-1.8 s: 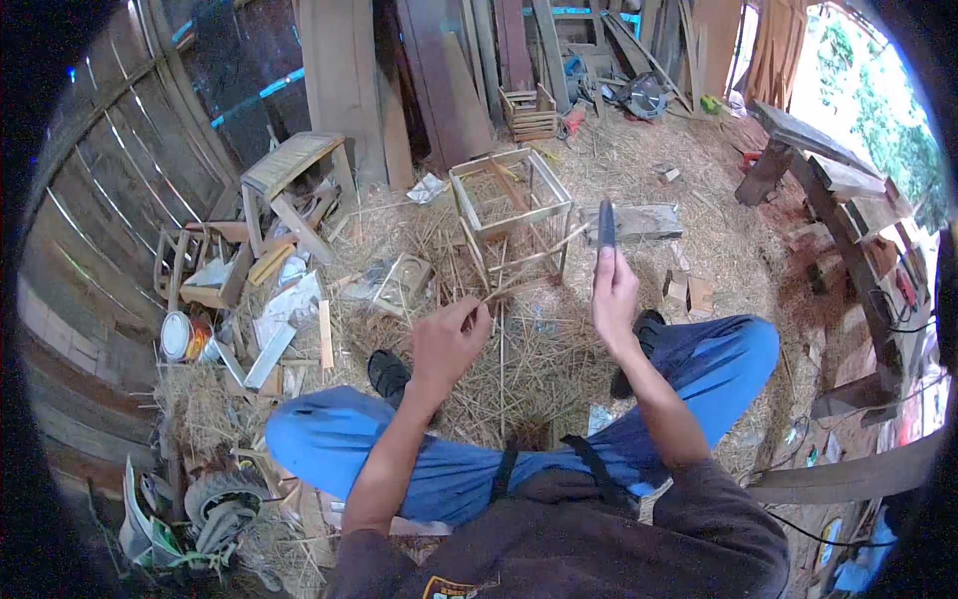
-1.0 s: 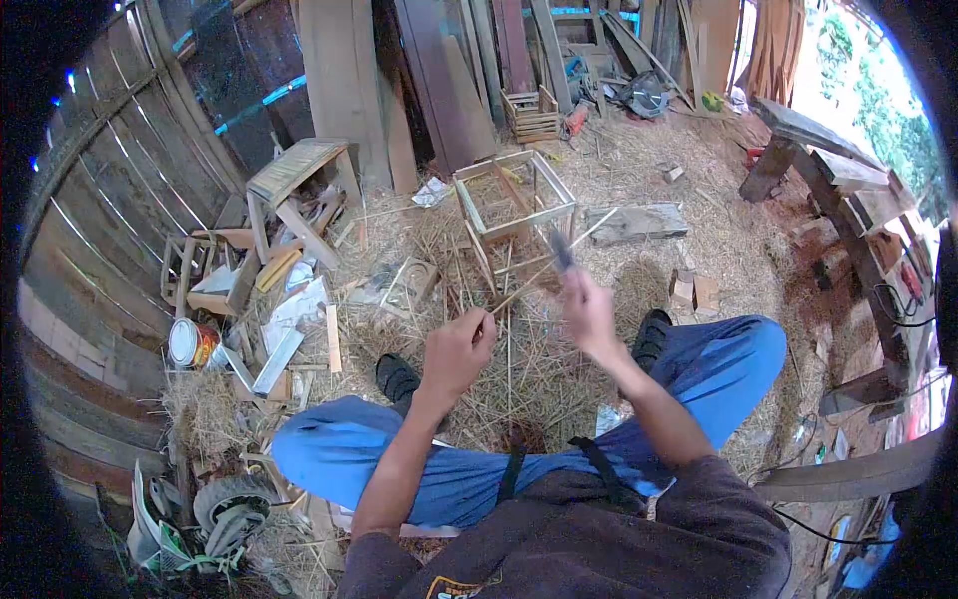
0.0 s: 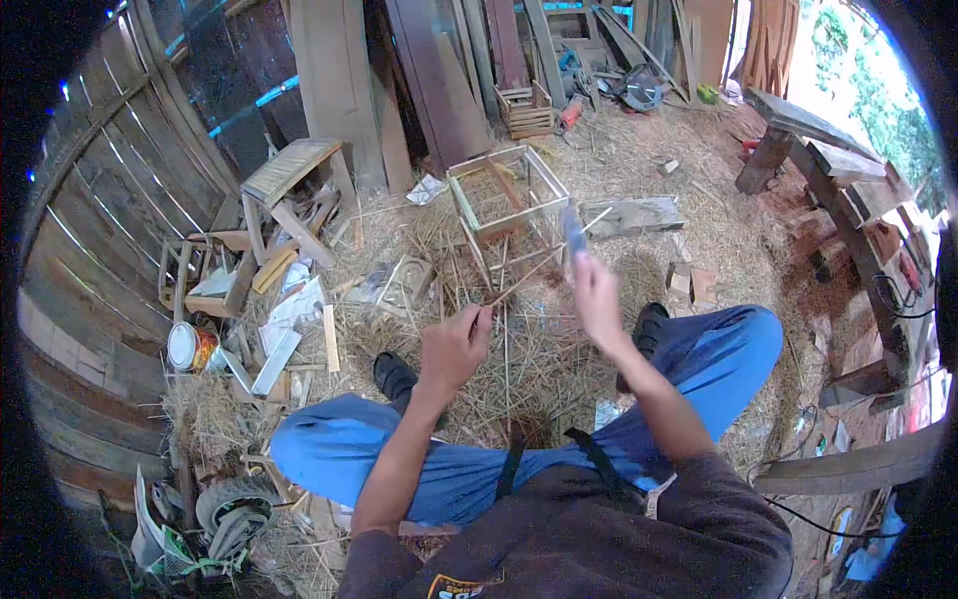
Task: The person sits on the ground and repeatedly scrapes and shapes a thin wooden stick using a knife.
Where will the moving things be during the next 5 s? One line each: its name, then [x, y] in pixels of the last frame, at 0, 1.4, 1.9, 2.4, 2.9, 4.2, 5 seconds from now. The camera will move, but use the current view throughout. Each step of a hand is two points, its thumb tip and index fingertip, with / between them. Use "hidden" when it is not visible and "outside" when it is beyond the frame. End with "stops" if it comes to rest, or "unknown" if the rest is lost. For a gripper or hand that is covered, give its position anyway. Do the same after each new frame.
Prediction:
thin wooden stick: [548, 259] [546, 266] [548, 279] [535, 270] [546, 269] [549, 261] [544, 272]
knife with steel blade: [576, 243] [566, 256] [528, 289] [552, 259] [562, 259] [498, 308] [527, 283]
right hand: [571, 263]/[568, 277] [575, 266]/[571, 283] [544, 296]/[544, 301] [551, 278]/[552, 288] [553, 283]/[548, 291] [518, 311]/[520, 314] [548, 289]/[544, 299]

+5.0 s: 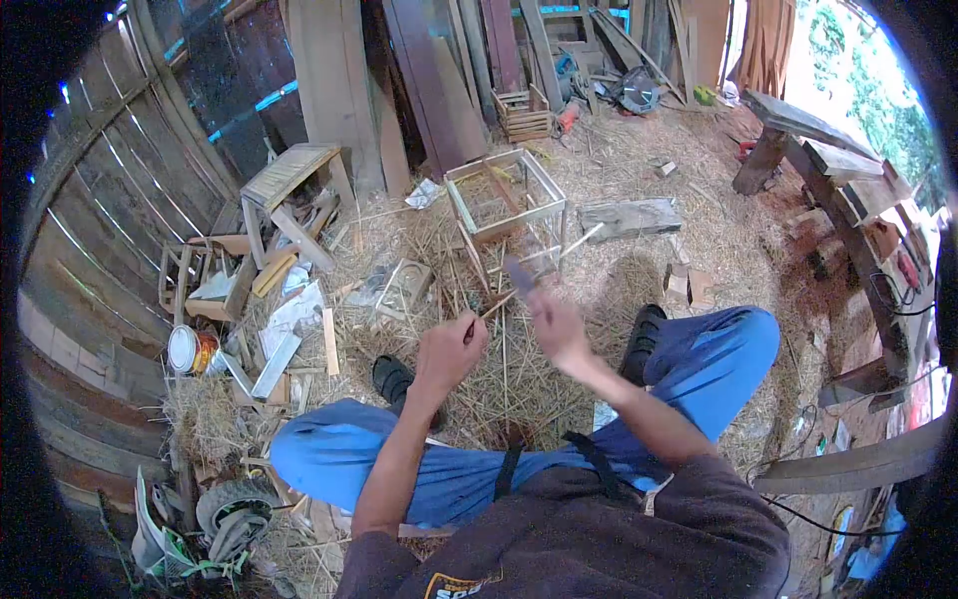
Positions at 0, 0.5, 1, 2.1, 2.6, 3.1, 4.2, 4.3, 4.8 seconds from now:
knife with steel blade: [524, 285] [512, 299] [540, 264] [579, 246] [528, 281] [536, 276] [547, 266] [527, 280] [535, 270]
right hand: [545, 291]/[541, 301] [528, 307]/[532, 315] [552, 277]/[551, 294] [572, 269]/[573, 277] [538, 299]/[542, 301] [546, 288]/[544, 290] [559, 284]/[556, 294] [547, 286]/[549, 295] [547, 285]/[547, 292]

